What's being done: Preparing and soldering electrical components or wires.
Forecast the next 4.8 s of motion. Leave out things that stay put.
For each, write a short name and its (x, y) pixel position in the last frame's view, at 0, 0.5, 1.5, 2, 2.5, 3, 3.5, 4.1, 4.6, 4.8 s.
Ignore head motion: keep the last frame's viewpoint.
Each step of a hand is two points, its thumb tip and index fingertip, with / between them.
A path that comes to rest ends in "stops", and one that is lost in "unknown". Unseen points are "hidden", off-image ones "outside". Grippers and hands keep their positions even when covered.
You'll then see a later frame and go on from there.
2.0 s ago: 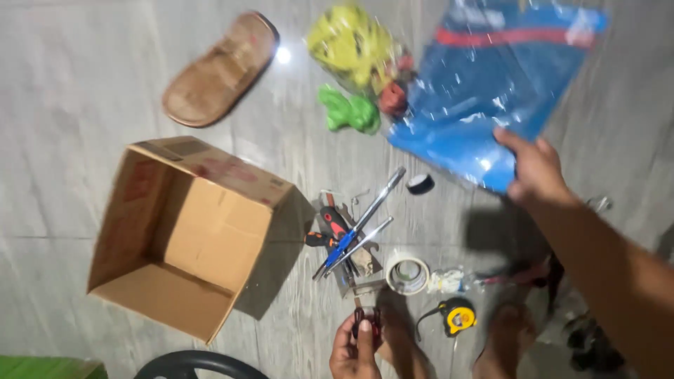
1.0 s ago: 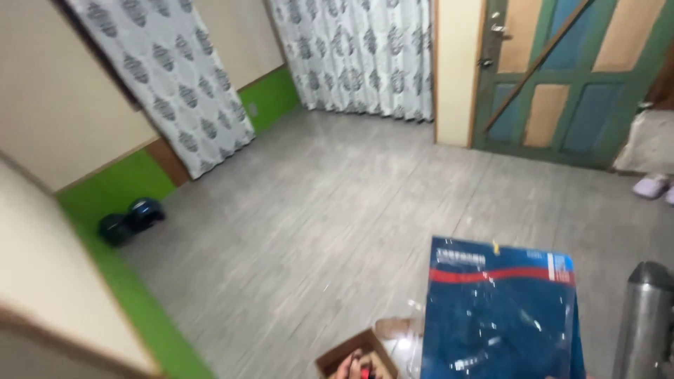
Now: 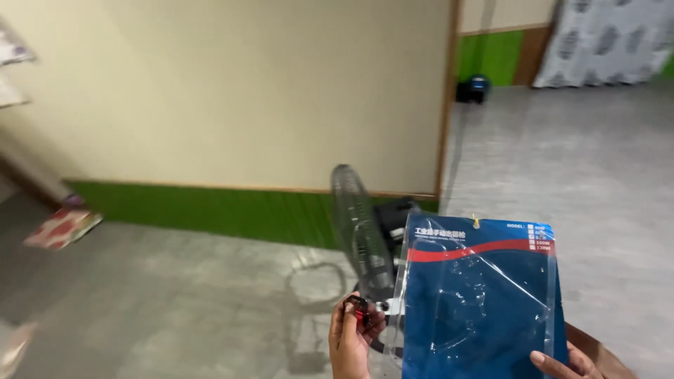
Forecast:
blue blister package: (480, 305) (342, 255) (202, 194) (146, 185) (93, 170) (81, 160) (1, 145) outside outside outside
black bracket with red spool: (359, 314) (246, 277) (139, 227) (93, 221) (7, 224) (21, 237) outside outside outside outside
left hand: (348, 306)/(355, 294) (236, 276)/(242, 265) (127, 225)/(131, 219) (81, 221)/(83, 217) outside (10, 235)/(3, 237) outside outside outside outside
right hand: (526, 344)/(536, 320) (381, 270)/(387, 262) (230, 183)/(233, 186) (170, 171)/(175, 172) (116, 158)/(122, 162) (98, 147)/(110, 151) (24, 133)/(32, 143) outside outside outside

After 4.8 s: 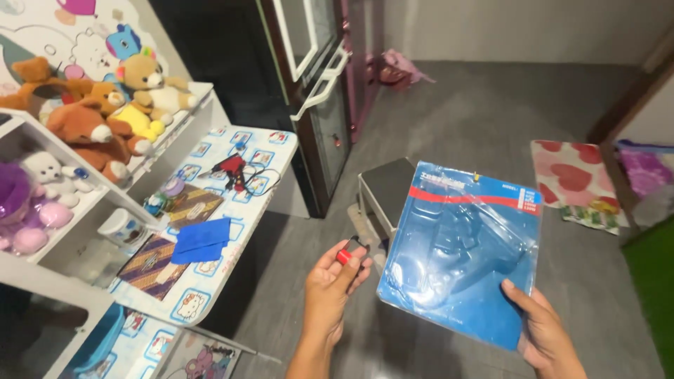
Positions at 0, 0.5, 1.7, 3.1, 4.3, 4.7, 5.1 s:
blue blister package: (463, 251) (397, 188) (248, 118) (197, 161) (206, 153) stops
black bracket with red spool: (349, 253) (299, 202) (193, 152) (206, 188) (227, 154) (216, 143) (211, 114)
red soldering gun: (232, 167) (232, 167) (232, 167) (232, 167) (238, 136) (243, 132) (237, 112)
left hand: (354, 259)/(348, 243) (302, 204)/(297, 196) (189, 152)/(190, 153) (210, 183)/(199, 183) (231, 152)/(218, 153) (217, 142)/(209, 146) (208, 113)/(201, 115)
right hand: (507, 286)/(494, 276) (438, 208)/(430, 207) (282, 129)/(283, 137) (217, 167)/(214, 166) (240, 140)/(237, 135) (245, 135)/(242, 127) (216, 106)/(207, 113)

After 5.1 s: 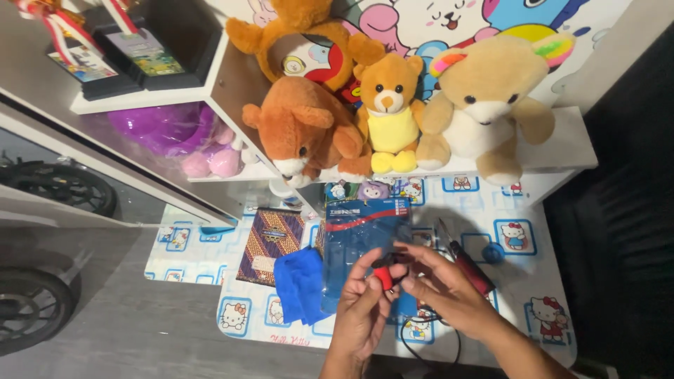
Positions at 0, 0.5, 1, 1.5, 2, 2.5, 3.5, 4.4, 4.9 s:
black bracket with red spool: (384, 276) (408, 241) (441, 235) (430, 246) (418, 247) (395, 242) (396, 244) (396, 254) (398, 254)
left hand: (375, 277)/(379, 252) (405, 255)/(402, 238) (441, 256)/(428, 230) (420, 265)/(413, 251) (400, 263)/(397, 249) (377, 257)/(373, 241) (381, 266)/(373, 257) (381, 278)/(374, 268) (387, 283)/(376, 267)
right hand: (408, 280)/(398, 254) (440, 249)/(425, 236) (457, 233)/(443, 230) (444, 243)/(433, 244) (431, 252)/(420, 234) (401, 256)/(400, 221) (414, 249)/(404, 226) (413, 259)/(403, 237) (415, 259)/(407, 237)

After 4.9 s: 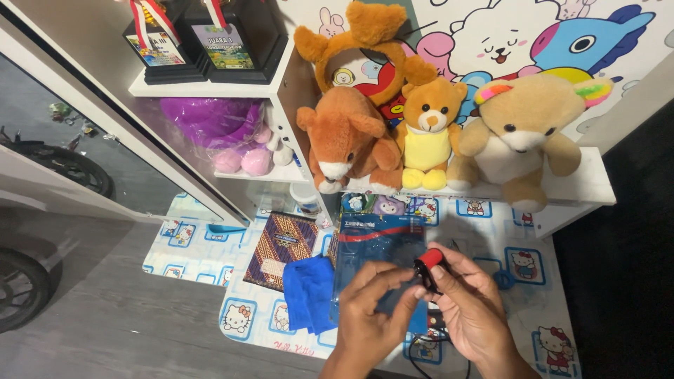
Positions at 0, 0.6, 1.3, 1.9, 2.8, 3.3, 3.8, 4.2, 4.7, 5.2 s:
black bracket with red spool: (428, 263) (426, 264) (425, 261) (488, 279) (475, 307) outside outside outside outside outside
left hand: (421, 290)/(411, 272) (408, 284)/(407, 264) (410, 278)/(406, 259) (335, 329)/(344, 329) outside outside outside outside outside outside
right hand: (442, 270)/(432, 248) (439, 271)/(428, 250) (436, 268)/(425, 248) (496, 284)/(489, 271) (479, 309)/(474, 300) (422, 378)/(417, 370) outside outside (263, 346)/(259, 354) (256, 302)/(258, 306)

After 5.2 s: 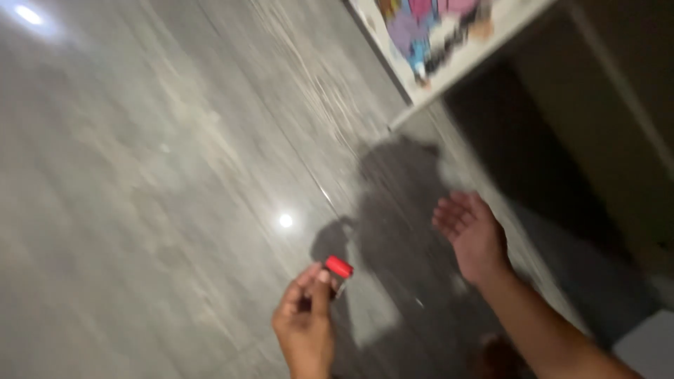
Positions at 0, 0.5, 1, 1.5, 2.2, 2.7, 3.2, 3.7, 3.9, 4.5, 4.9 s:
black bracket with red spool: (336, 270) (294, 63) outside outside outside (298, 3) (301, 20) (321, 22) (340, 25) (406, 113) outside
left hand: (324, 279)/(321, 270) (281, 62)/(282, 60) outside outside outside outside/(289, 5) (293, 17)/(291, 20) (314, 19)/(310, 18) (334, 23)/(330, 21) (397, 110)/(382, 99) outside
right hand: (475, 200)/(453, 202) (382, 65)/(375, 72) (350, 2)/outside outside outside outside (320, 11)/(318, 9) (347, 16)/(337, 13) (387, 15)/(355, 10) (532, 41)/(478, 8) outside

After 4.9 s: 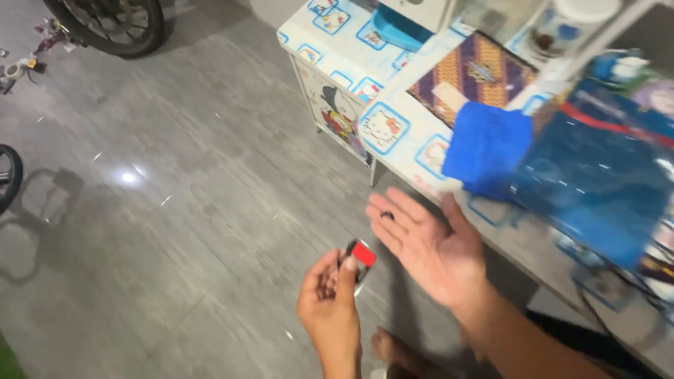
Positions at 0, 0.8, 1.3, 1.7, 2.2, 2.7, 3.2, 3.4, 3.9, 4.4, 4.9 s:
black bracket with red spool: (361, 257) outside outside outside outside (658, 200) (501, 245) (490, 248) (505, 238) (523, 239) (577, 228)
small black wing nut: (388, 216) hidden hidden hidden outside hidden hidden hidden (651, 211) (651, 211) hidden
left hand: (348, 263)/(336, 252) outside outside outside outside (654, 201)/(642, 185) (495, 246)/(486, 232) (485, 248)/(477, 238) (498, 235)/(490, 226) (520, 237)/(509, 228) (562, 224)/(547, 212)
right hand: (451, 192)/(386, 190) outside unknown

